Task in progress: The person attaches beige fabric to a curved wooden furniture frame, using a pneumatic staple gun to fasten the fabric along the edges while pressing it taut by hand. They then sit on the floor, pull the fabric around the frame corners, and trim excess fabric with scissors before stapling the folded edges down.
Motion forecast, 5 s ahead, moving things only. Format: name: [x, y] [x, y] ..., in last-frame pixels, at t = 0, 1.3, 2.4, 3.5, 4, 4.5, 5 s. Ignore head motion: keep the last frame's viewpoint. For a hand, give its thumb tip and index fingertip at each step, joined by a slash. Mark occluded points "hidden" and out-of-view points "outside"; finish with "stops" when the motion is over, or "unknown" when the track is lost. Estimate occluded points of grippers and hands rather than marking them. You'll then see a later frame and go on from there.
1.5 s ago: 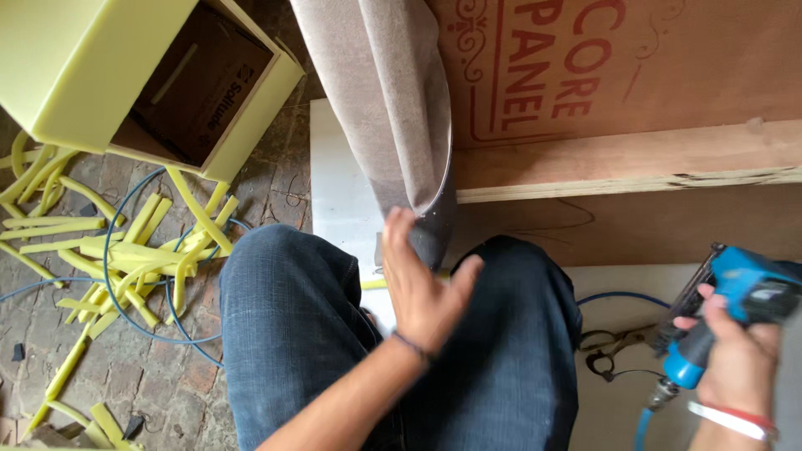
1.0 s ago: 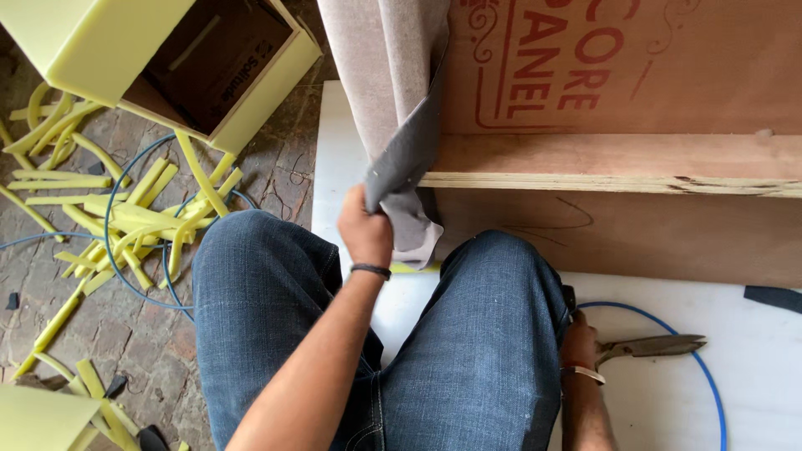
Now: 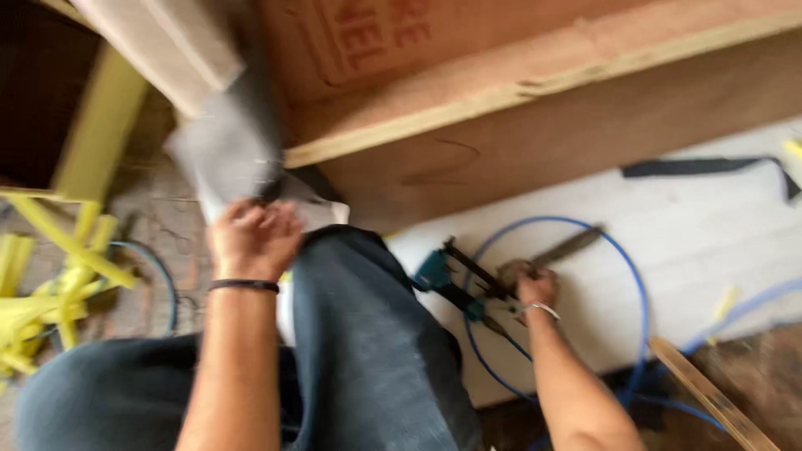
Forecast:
blue pneumatic staple gun: [456, 281] [456, 281] [456, 281] [456, 281] [464, 278] [375, 240] [377, 208]
large metal scissors: [545, 259] [98, 393] [237, 264] [547, 225] [539, 219] stops
beige upholstery fabric: [226, 125] [277, 55] [282, 78] [249, 105] [263, 112] [269, 105] [243, 93]
left hand: [238, 192]/[252, 195] [340, 161]/[333, 157] [333, 170]/[329, 174] [326, 194]/[342, 170] [330, 201]/[353, 169] [318, 200]/[357, 174] [252, 200]/[241, 167]
right hand: [517, 263]/[535, 269] [342, 298]/[302, 343] [331, 235]/[329, 273] [503, 232]/[509, 234] [459, 286]/[467, 264] [396, 274]/[392, 231] [388, 231]/[392, 196]

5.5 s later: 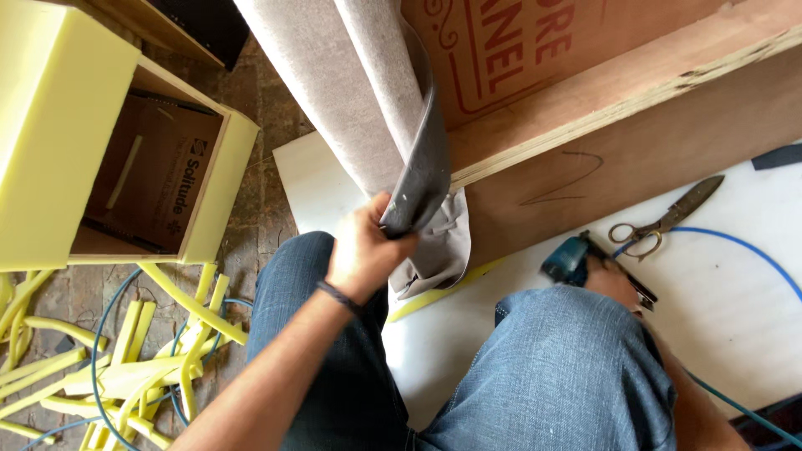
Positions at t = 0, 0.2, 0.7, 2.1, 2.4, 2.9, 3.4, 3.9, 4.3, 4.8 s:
blue pneumatic staple gun: [583, 263] [555, 271] [555, 271] [555, 271] [572, 285] [542, 270] [494, 226] [595, 238] [650, 266] [620, 324]
beige upholstery fabric: [388, 144] [398, 155] [422, 149] [356, 109] [356, 103] [345, 91] [344, 83] [372, 85] [384, 96] [379, 119]
left hand: [415, 236]/[406, 212] [460, 234]/[444, 214] [496, 269]/[510, 251] [504, 162]/[501, 145] [522, 168]/[507, 158] [523, 169]/[478, 140] [532, 150]/[479, 132] [397, 159]/[396, 150] [428, 169]/[396, 145] [439, 181]/[400, 169]
right hand: [573, 279]/[583, 253] [517, 232]/[508, 221] [519, 230]/[506, 208] [557, 207]/[555, 214] [553, 319]/[571, 292] [557, 265]/[529, 258] [515, 226]/[507, 228] [615, 246]/[567, 228] [649, 286]/[619, 261] [630, 243]/[640, 232]

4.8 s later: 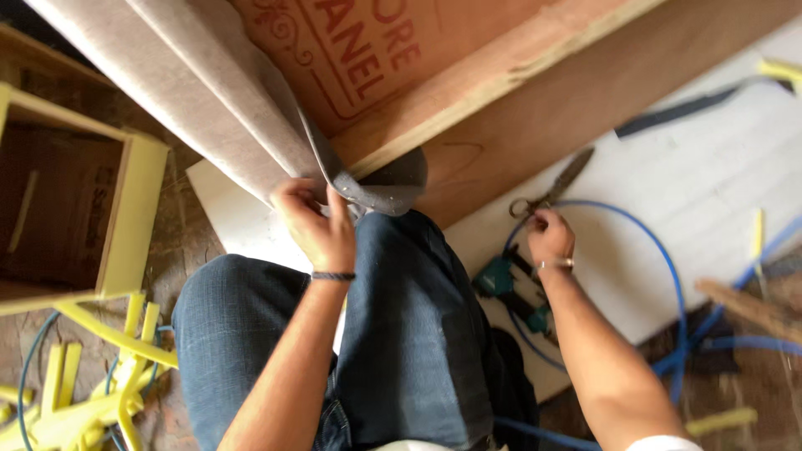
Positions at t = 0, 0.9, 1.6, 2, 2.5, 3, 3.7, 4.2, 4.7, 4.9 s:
blue pneumatic staple gun: [511, 288] [511, 288] [511, 288] [511, 288] [511, 288] [511, 288] [527, 254] [369, 124] [382, 133] [396, 128]
large metal scissors: [551, 194] [511, 104] [458, 92] [460, 92] [488, 138] [395, 292] [353, 246] stops
beige upholstery fabric: [269, 132] [300, 121] [304, 119] [299, 124] [282, 124] [277, 122] [245, 98] [237, 79] [240, 98] [256, 108]
left hand: [338, 183]/[300, 177] [413, 159]/[407, 153] [417, 168]/[414, 159] [418, 170]/[414, 159] [359, 209]/[361, 204] [314, 144]/[245, 112] [321, 153]/[244, 121] [312, 139]/[255, 112] [308, 217]/[273, 139] [312, 206]/[324, 169]
right hand: [528, 217]/[535, 206] [555, 154]/[598, 115] [502, 103]/[524, 66] [502, 102]/[529, 66] [520, 172]/[534, 138] [454, 281]/[433, 273] [511, 266]/[527, 250] [371, 120]/[349, 128] [374, 124]/[367, 138] [394, 127]/[381, 134]

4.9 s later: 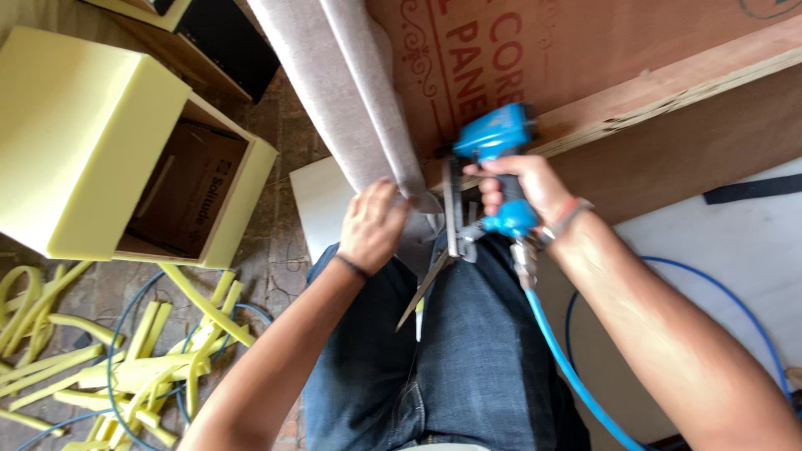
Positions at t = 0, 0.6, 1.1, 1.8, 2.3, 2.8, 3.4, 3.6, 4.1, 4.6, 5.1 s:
blue pneumatic staple gun: [491, 169] [591, 271] [582, 237] [563, 214] [521, 126] [509, 150] [498, 209] [489, 236] [472, 239] [503, 234] [486, 229]
beige upholstery fabric: [370, 138] [374, 146] [380, 150] [377, 146] [380, 130] [387, 133] [396, 145] [402, 148] [396, 148] stops
left hand: [397, 227]/[416, 196] [501, 201]/[511, 186] [441, 218]/[464, 199] [468, 163]/[458, 144] [467, 182]/[466, 181] [457, 192]/[406, 170] [415, 195]/[411, 170] [401, 196]/[412, 169] stops
right hand: [490, 168]/[475, 173] [582, 276]/[563, 263] [555, 254]/[566, 254] [544, 236]/[554, 240] [505, 146]/[517, 147] [500, 167]/[507, 168] [512, 235]/[509, 202] [508, 253]/[493, 212] [486, 251]/[477, 219] [512, 257]/[511, 231] [492, 248]/[496, 234]

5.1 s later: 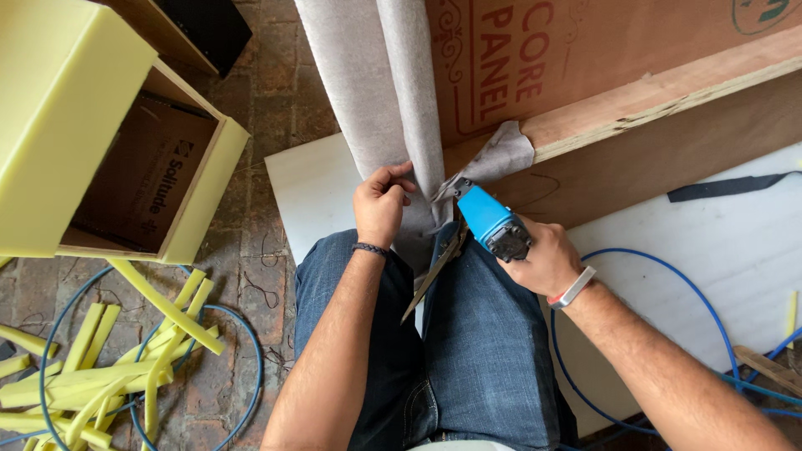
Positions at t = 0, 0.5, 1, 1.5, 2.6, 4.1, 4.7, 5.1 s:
blue pneumatic staple gun: [491, 223] [558, 203] [563, 200] [769, 198] hidden outside outside outside
large metal scissors: [439, 263] [439, 263] [439, 255] [647, 243] hidden outside outside outside
beige upholstery fabric: [395, 132] [393, 134] [393, 134] [393, 134] [393, 134] [393, 134] [393, 134] outside
left hand: [396, 189]/[409, 165] [427, 222]/[435, 225] [448, 269]/[440, 240] [616, 283]/[589, 284] outside outside outside outside
right hand: [497, 243]/[502, 229] [541, 230]/[548, 229] [552, 228]/[559, 233] [739, 220]/[751, 218] unknown

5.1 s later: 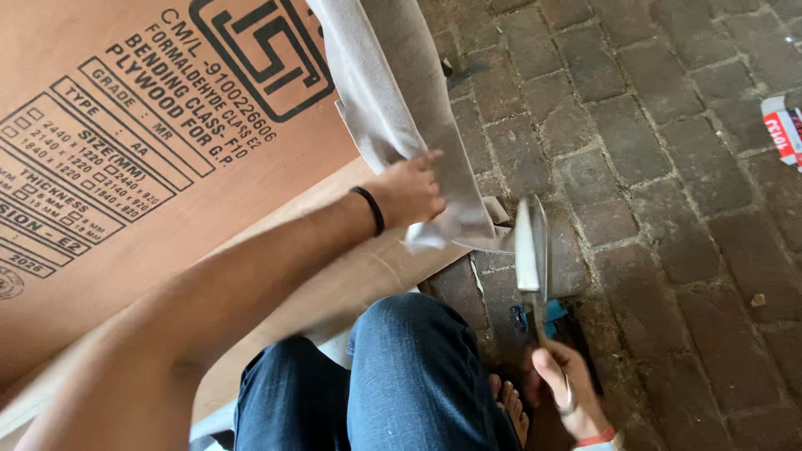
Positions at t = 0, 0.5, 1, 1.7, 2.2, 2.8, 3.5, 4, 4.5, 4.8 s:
blue pneumatic staple gun: [558, 328] [558, 328] [558, 328] [558, 328] [558, 328] [558, 328] [558, 328] [558, 328] [549, 316] [440, 204]
large metal scissors: [535, 294] [464, 264] [445, 234] [454, 240] [460, 238] [457, 235] [456, 225] [547, 255] [541, 242] [541, 242]
beige upholstery fabric: [414, 138] [433, 118] [435, 114] [441, 113] [444, 110] [445, 111] [449, 102] [421, 127] [414, 121] [406, 114]
left hand: [431, 194]/[447, 186] [430, 131]/[440, 121] [414, 162]/[402, 153] [423, 166]/[409, 152] [418, 160]/[401, 156] [419, 158]/[401, 156] [429, 157]/[424, 154] [412, 171]/[403, 175] [396, 169]/[392, 181] [386, 172]/[377, 178]
right hand: [532, 352]/[529, 364] [495, 276]/[479, 320] [465, 247]/[460, 282] [468, 260]/[465, 297] [477, 257]/[473, 299] [473, 255]/[469, 294] [476, 258]/[483, 287] [542, 296]/[554, 289] [538, 332]/[560, 318] [452, 234]/[459, 231]

